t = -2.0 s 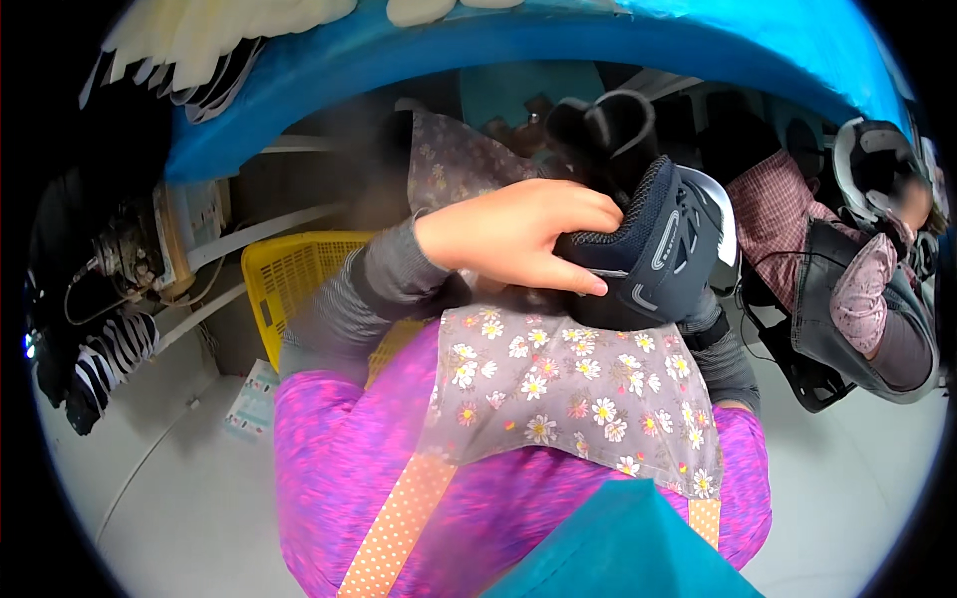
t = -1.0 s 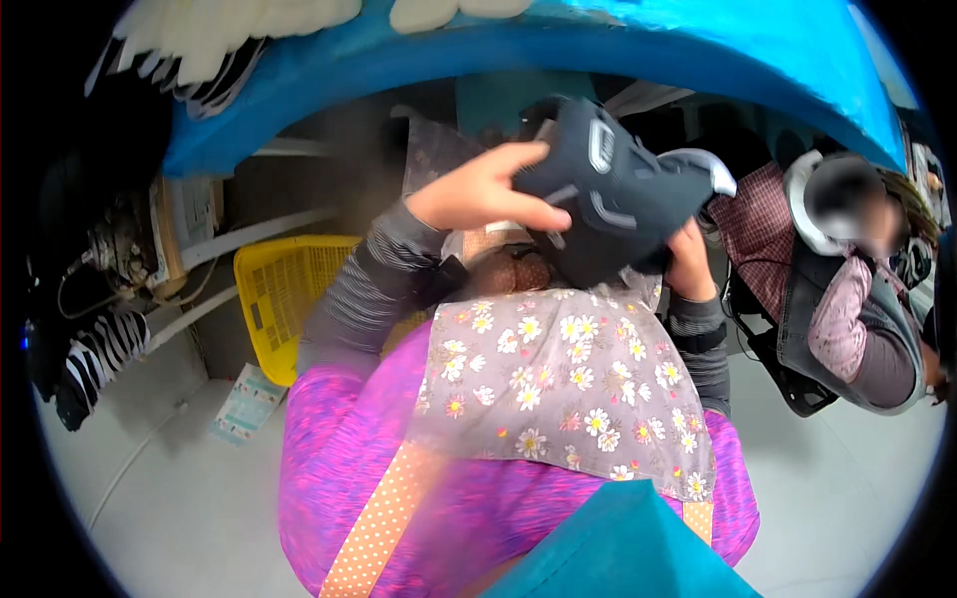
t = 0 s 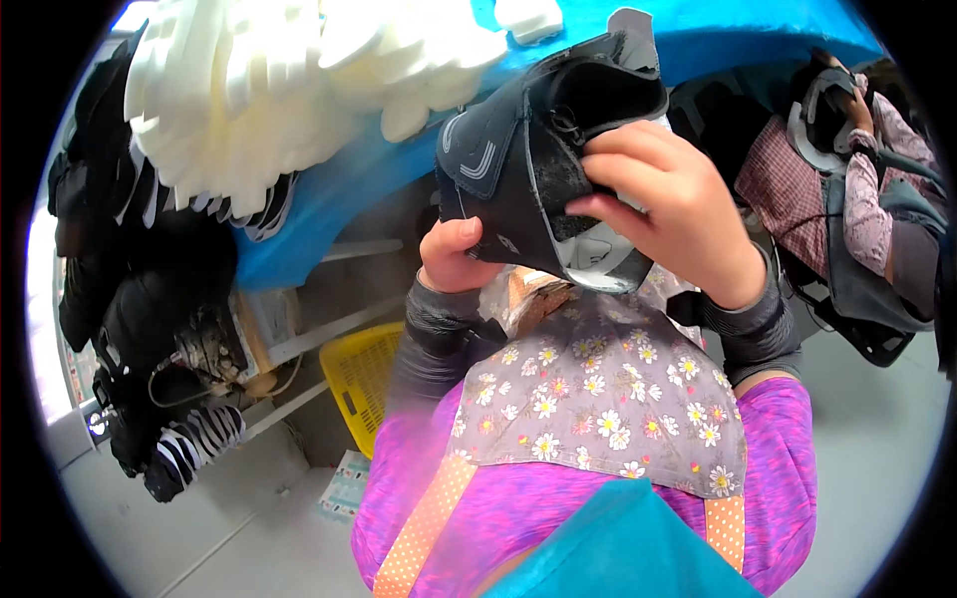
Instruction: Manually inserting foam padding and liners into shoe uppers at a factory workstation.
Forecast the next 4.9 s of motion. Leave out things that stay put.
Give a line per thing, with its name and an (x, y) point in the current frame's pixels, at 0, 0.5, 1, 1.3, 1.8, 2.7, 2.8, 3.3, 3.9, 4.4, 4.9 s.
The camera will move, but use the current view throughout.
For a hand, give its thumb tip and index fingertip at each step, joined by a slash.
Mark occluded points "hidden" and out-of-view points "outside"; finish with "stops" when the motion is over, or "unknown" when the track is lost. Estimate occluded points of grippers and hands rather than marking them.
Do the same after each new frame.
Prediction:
black shoe upper with grey-white toe lining: (546, 164) (574, 173) (584, 158) (597, 158) (626, 221) (630, 213) (627, 212) (624, 213) (609, 216) (580, 242) (583, 248)
left hand: (452, 228)/(507, 157) (515, 232)/(557, 172) (502, 219)/(553, 164) (556, 202)/(596, 171) (613, 181)/(587, 150) (583, 193)/(595, 182) (580, 191)/(591, 179) (586, 191)/(590, 180) (591, 238)/(569, 170) (541, 254)/(553, 188) (537, 263)/(556, 196)
right hand: (586, 207)/(597, 179) (609, 157)/(615, 151) (601, 204)/(607, 177) (622, 200)/(614, 182) (619, 251)/(615, 242) (617, 248)/(615, 241) (615, 248)/(612, 241) (617, 245)/(614, 243) (586, 261)/(559, 237) (583, 243)/(585, 234) (584, 241)/(589, 232)

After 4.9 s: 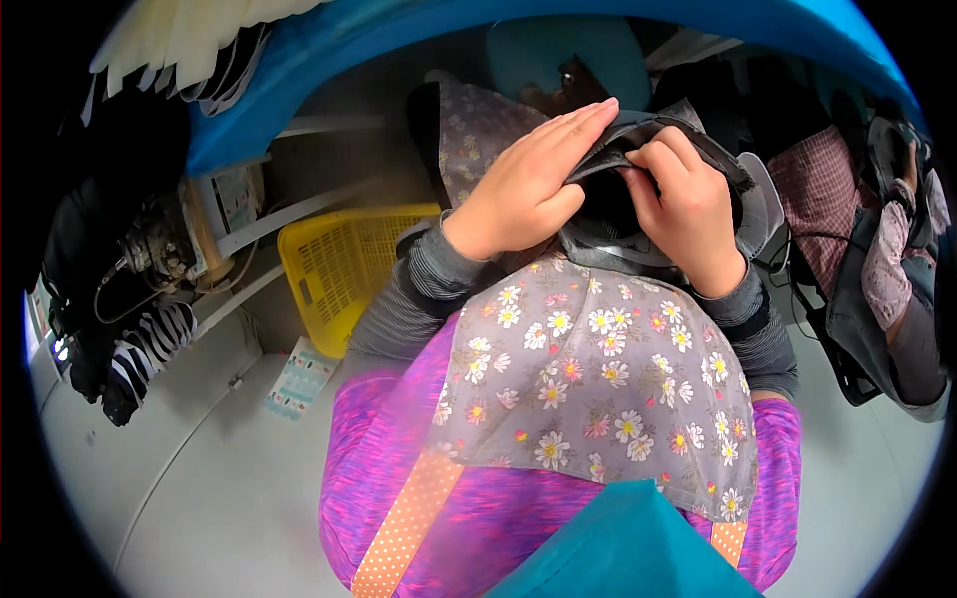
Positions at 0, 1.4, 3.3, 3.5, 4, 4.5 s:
left hand: (565, 183)/(612, 109) (582, 158)/(607, 111) (579, 157)/(587, 125) (575, 162)/(590, 127) (559, 149)/(569, 115) (555, 136)/(562, 112)
right hand: (629, 172)/(641, 166) (615, 171)/(639, 162) (608, 177)/(625, 164) (601, 201)/(622, 178) (631, 179)/(618, 161) (694, 191)/(691, 179)

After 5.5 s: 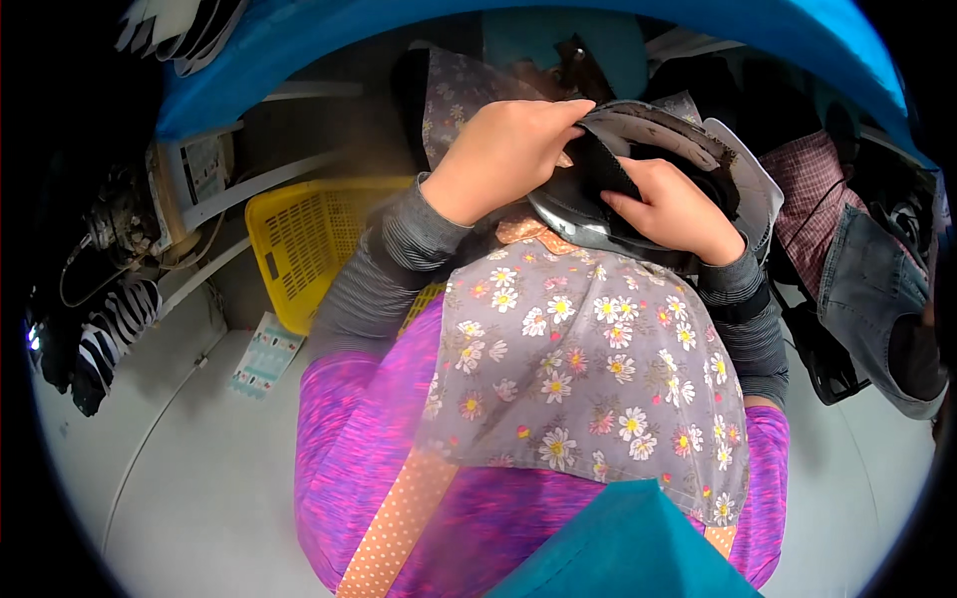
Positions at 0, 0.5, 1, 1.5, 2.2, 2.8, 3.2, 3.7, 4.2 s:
black shoe upper with grey-white toe lining: (640, 172) (640, 160) (629, 164) (629, 164) (629, 166) (631, 168) (624, 161) stops
left hand: (573, 134)/(589, 106) (559, 128)/(583, 89) (577, 131)/(594, 97) (576, 131)/(585, 106) (580, 124)/(597, 103) (594, 135)/(629, 110) (596, 122)/(629, 98) (606, 127)/(622, 107) (605, 114)/(620, 96)
right hand: (608, 199)/(606, 182) (607, 169)/(607, 157) (616, 130)/(619, 115) (612, 123)/(630, 121) (628, 134)/(637, 128) (618, 148)/(655, 163) (633, 147)/(645, 149) (639, 134)/(658, 130) (654, 148)/(661, 133)

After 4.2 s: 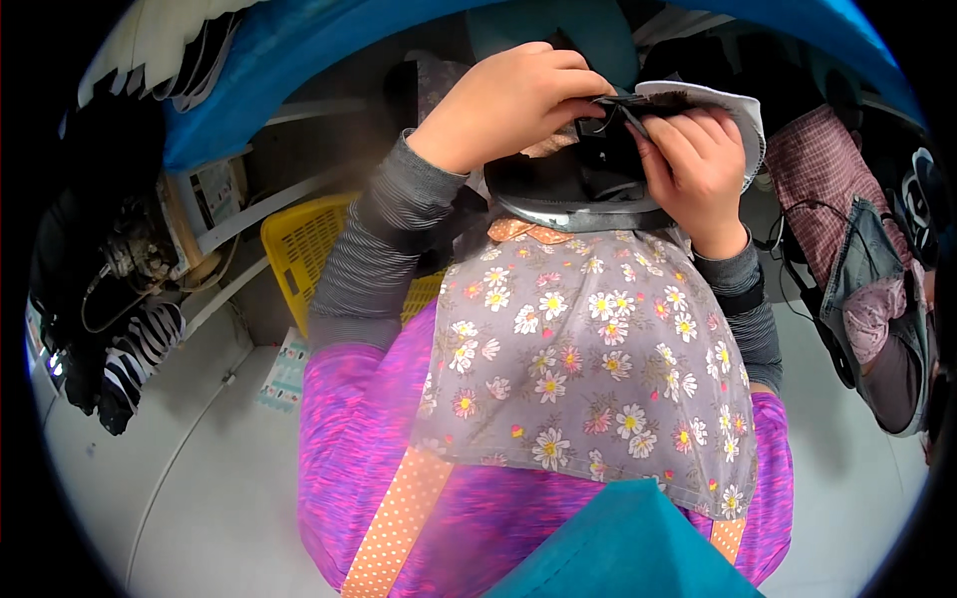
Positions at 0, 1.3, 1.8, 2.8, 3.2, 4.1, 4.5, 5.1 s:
black shoe upper with grey-white toe lining: (606, 152) (600, 153) (603, 141) (595, 122) (603, 124) (607, 128) (609, 125) (617, 29)
left hand: (588, 110)/(601, 90) (596, 106)/(575, 93) (592, 112)/(581, 83) (578, 83)/(568, 60) (577, 103)/(580, 74) (584, 96)/(589, 70) (587, 81)/(572, 67) outside
right hand: (641, 138)/(646, 123) (636, 108)/(665, 106) (642, 96)/(660, 97) (631, 86)/(659, 81) (662, 75)/(677, 68) (630, 73)/(646, 78) (613, 48)/(636, 41) (816, 165)/(780, 59)

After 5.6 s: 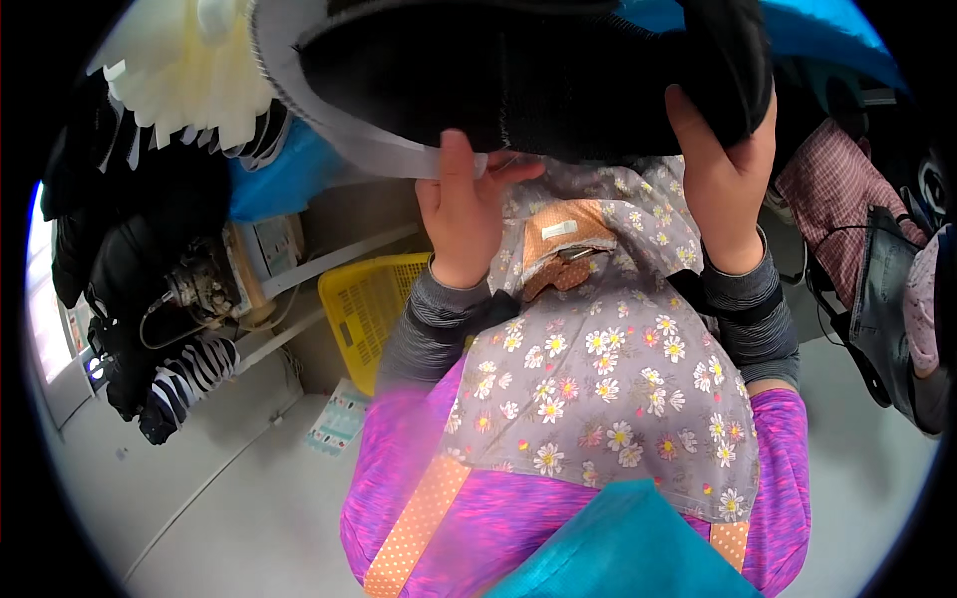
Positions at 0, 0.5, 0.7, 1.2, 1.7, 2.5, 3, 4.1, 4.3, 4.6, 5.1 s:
black shoe upper with grey-white toe lining: (523, 82) (487, 93) (485, 96) (660, 139) (666, 170) (654, 172) stops
left hand: (441, 150)/(478, 137) (437, 101)/(456, 66) (407, 84)/(414, 61) (608, 175)/(596, 148) (589, 211)/(606, 165) (583, 205)/(589, 187) (585, 208)/(589, 192) (584, 212)/(597, 196) (586, 209)/(598, 192) (586, 210)/(596, 193) (589, 209)/(589, 197)
right hand: (666, 103)/(717, 34) (622, 100)/(659, 33) (629, 115)/(698, 51) (621, 162)/(625, 157) (625, 186)/(642, 182) (624, 171)/(651, 176) (629, 191)/(642, 178) (637, 209)/(652, 202) (638, 208)/(656, 203) (633, 216)/(656, 208) (635, 163)/(645, 164)

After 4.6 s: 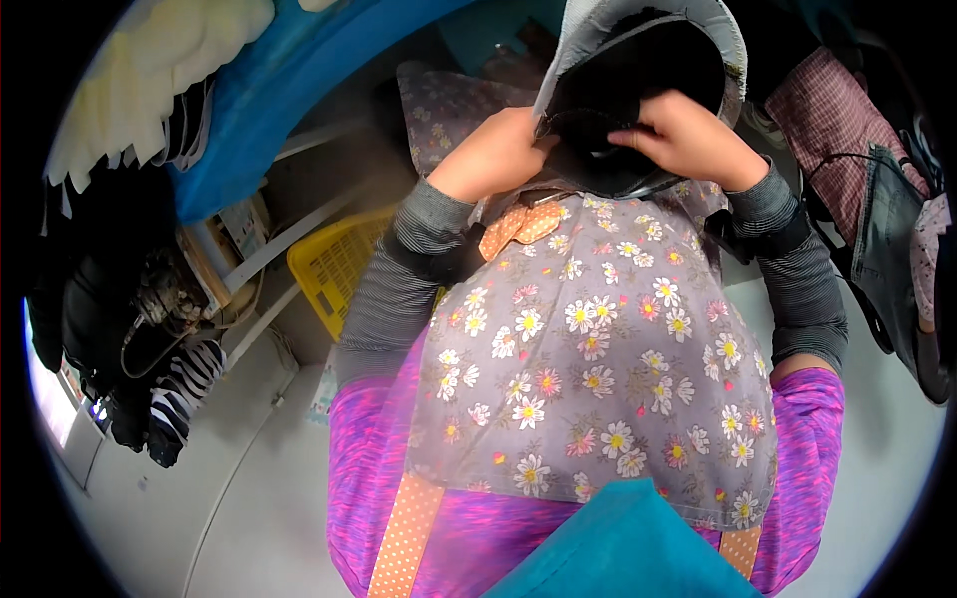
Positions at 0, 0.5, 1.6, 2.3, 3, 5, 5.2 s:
black shoe upper with grey-white toe lining: (636, 87) (631, 89) outside (485, 295) (467, 240) (493, 245) (497, 244)
left hand: (556, 142)/(566, 121) (559, 140)/(557, 127) (603, 124)/(624, 68) (440, 191)/(420, 166) (452, 173)/(446, 167) (483, 179)/(454, 193) (456, 228)/(462, 191)
right hand: (613, 145)/(639, 134) (610, 83)/(622, 84) unknown

